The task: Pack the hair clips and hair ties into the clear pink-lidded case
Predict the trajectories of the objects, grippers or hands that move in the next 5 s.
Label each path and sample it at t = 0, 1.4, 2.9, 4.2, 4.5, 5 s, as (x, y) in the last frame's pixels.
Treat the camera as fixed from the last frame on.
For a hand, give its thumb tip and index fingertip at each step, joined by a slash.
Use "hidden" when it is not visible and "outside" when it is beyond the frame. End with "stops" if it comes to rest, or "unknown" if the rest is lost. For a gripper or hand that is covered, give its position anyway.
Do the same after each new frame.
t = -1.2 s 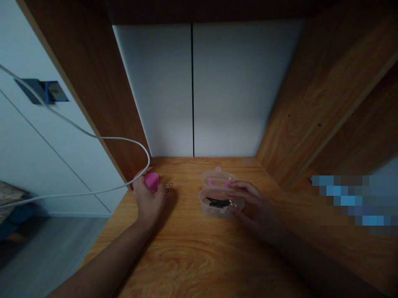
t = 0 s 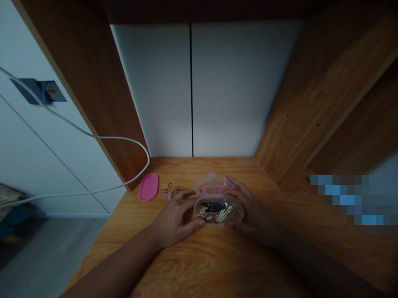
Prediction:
clear plastic case with hinged lid: (218, 207) (215, 198) (205, 192) (204, 186) stops
black snap hair clip: (214, 206) hidden (212, 219) (212, 219) (212, 219) (215, 221)
white and gold hair clip: (222, 215) hidden (218, 219) (218, 219) (222, 220) (223, 207)
white and gold hair clip: (227, 213) hidden hidden hidden (226, 223) (225, 209)
left hand: (205, 223)/(211, 202) (198, 210)/(200, 191) (196, 201)/(193, 188) (186, 198)/(190, 186) (202, 223)/(210, 219) (208, 233)/(218, 225)
right hand: (225, 223)/(222, 194) (239, 204)/(235, 199) (229, 212)/(223, 189) (228, 225)/(222, 218) (228, 224)/(225, 221) (231, 211)/(227, 206)

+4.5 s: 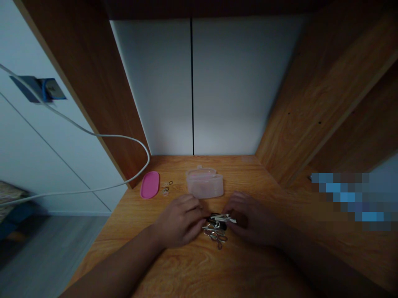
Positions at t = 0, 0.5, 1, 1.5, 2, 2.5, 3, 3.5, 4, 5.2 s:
black snap hair clip: (213, 218) (215, 218) (215, 227) (212, 221) (214, 208) (203, 198) (208, 199) (212, 202) (215, 210) (215, 210)
black snap hair clip: (221, 225) (221, 225) (221, 227) (218, 219) (219, 213) (220, 211) (222, 214) (221, 216) (227, 212) (221, 217)
white and gold hair clip: (223, 218) (224, 204) stops
white and gold hair clip: (227, 220) (225, 207) hidden hidden hidden hidden hidden hidden (226, 209) (226, 209)
left hand: (203, 221)/(211, 217) (209, 230)/(219, 223) (211, 236)/(218, 230) (210, 229)/(218, 221) (215, 218)/(213, 210) (208, 204)/(202, 204) (210, 207)/(209, 202) (206, 203)/(207, 199) (213, 213)/(212, 209) (213, 217)/(212, 218)
right hand: (228, 221)/(226, 218) (231, 209)/(228, 204) (223, 233)/(218, 228) (223, 219)/(219, 218) (229, 217)/(223, 211) (230, 214)/(226, 208) (232, 213)/(226, 208) (230, 213)/(225, 214) (235, 216)/(229, 212) (226, 215)/(225, 210)

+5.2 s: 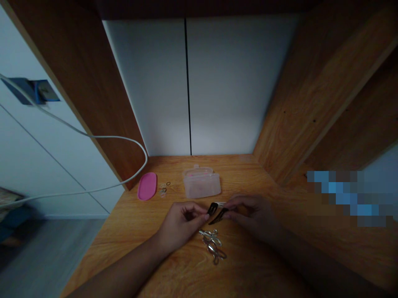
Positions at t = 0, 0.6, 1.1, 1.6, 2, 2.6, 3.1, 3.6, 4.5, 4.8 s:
black snap hair clip: (212, 209) (211, 202) (198, 187) (194, 184) (197, 195) stops
black snap hair clip: (218, 217) (212, 202) (199, 187) (196, 186) (201, 196) stops
white and gold hair clip: (221, 204) (221, 204) (221, 204) (221, 204) (221, 204) (225, 211) (223, 215) (222, 225) (188, 207) (215, 220)
white and gold hair clip: (222, 209) (222, 209) (222, 209) (222, 209) (222, 209) (228, 213) (227, 218) (228, 227) (232, 222) (228, 212)
left hand: (210, 216)/(209, 217) (205, 210)/(207, 207) (193, 195)/(193, 193) (188, 192)/(189, 189) (191, 193)/(197, 188) (196, 198)/(193, 186) (191, 196)/(189, 183) (214, 232)/(220, 224) (191, 212)/(197, 211) (214, 227)/(213, 230)
right hand: (223, 214)/(222, 209) (227, 203)/(222, 188) (221, 200)/(217, 178) (223, 202)/(217, 200) (225, 203)/(215, 200) (230, 215)/(229, 209) (231, 220)/(229, 215) (225, 233)/(220, 223) (228, 210)/(223, 212) (223, 221)/(225, 206)

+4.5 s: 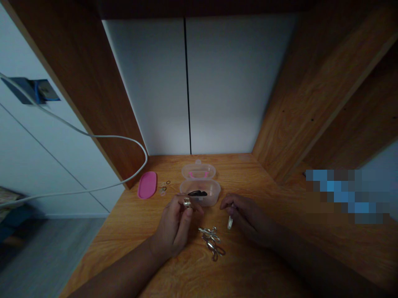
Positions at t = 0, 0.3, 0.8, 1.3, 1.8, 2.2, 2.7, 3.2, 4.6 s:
white and gold hair clip: (187, 204) (213, 216) (210, 213) (208, 213) (207, 212) (203, 209) (210, 217) (212, 223) (190, 183)
white and gold hair clip: (231, 219) (227, 209) (223, 213) (222, 214) (222, 213) (222, 214) (223, 218) (222, 221) (192, 183)
left hand: (190, 210)/(197, 209) (213, 224)/(212, 227) (215, 226)/(214, 221) (215, 227)/(208, 223) (216, 223)/(210, 228) (208, 211)/(210, 227) (215, 226)/(208, 227) (216, 236)/(202, 230) (184, 190)/(185, 188)
right hand: (227, 208)/(222, 210) (222, 218)/(224, 204) (220, 222)/(216, 206) (222, 218)/(216, 205) (222, 216)/(216, 203) (223, 216)/(220, 204) (223, 223)/(222, 212) (220, 233)/(219, 218) (222, 210)/(216, 198)

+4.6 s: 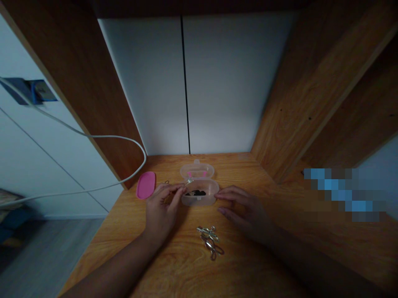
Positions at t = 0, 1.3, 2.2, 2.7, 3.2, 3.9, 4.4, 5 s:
white and gold hair clip: (188, 182) (190, 193) stops
white and gold hair clip: (191, 182) (192, 193) stops
gold bow-shaped hair clip: (208, 233) (205, 234) (208, 221) (198, 206) (199, 216) (200, 217) (206, 209) (203, 210)
looped metal hair clip: (213, 247) (215, 232) (218, 210) (221, 213) (226, 216) (225, 211) (219, 214) (232, 204)
left hand: (183, 189)/(184, 188) (205, 239)/(201, 231) (207, 225)/(212, 225) (205, 212)/(204, 216) (212, 232)/(196, 224) (212, 236)/(197, 225) (207, 212)/(208, 213) (204, 212)/(207, 224)
right hand: (220, 209)/(214, 197) (221, 245)/(209, 233) (221, 208)/(218, 211) (221, 210)/(218, 202) (221, 218)/(220, 216) (220, 227)/(216, 211) (219, 222)/(216, 216) (229, 205)/(222, 216)

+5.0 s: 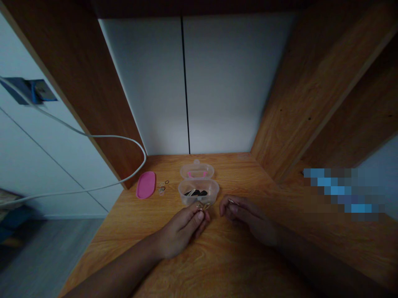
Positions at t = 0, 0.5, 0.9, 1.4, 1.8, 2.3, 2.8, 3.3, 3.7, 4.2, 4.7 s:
pink oval tray: (146, 185) (146, 185) (146, 185) (146, 185) (146, 185) (146, 185) (146, 185) (146, 185) (146, 185) (145, 178) (169, 171)
gold bow-shaped hair clip: (203, 209) (206, 219) (207, 222) (210, 224) (211, 220) (192, 189) (199, 193) stops
looped metal hair clip: (231, 204) (226, 214) (223, 221) (218, 219) (215, 217) (195, 188) (202, 194) stops
left hand: (204, 212)/(207, 224) (212, 228)/(210, 235) (213, 231)/(210, 236) (214, 230)/(213, 230) (215, 233)/(215, 221) (189, 196)/(192, 186) (188, 192)/(188, 184) (162, 189)/(168, 182) (164, 192)/(172, 186) (158, 183)/(155, 174) (169, 181)/(163, 163)
right hand: (229, 205)/(222, 216) (222, 216)/(218, 216) (221, 224)/(218, 217) (218, 222)/(214, 210) (219, 215)/(220, 212) (221, 209)/(219, 198) (225, 202)/(220, 199) (223, 199)/(218, 198) stops

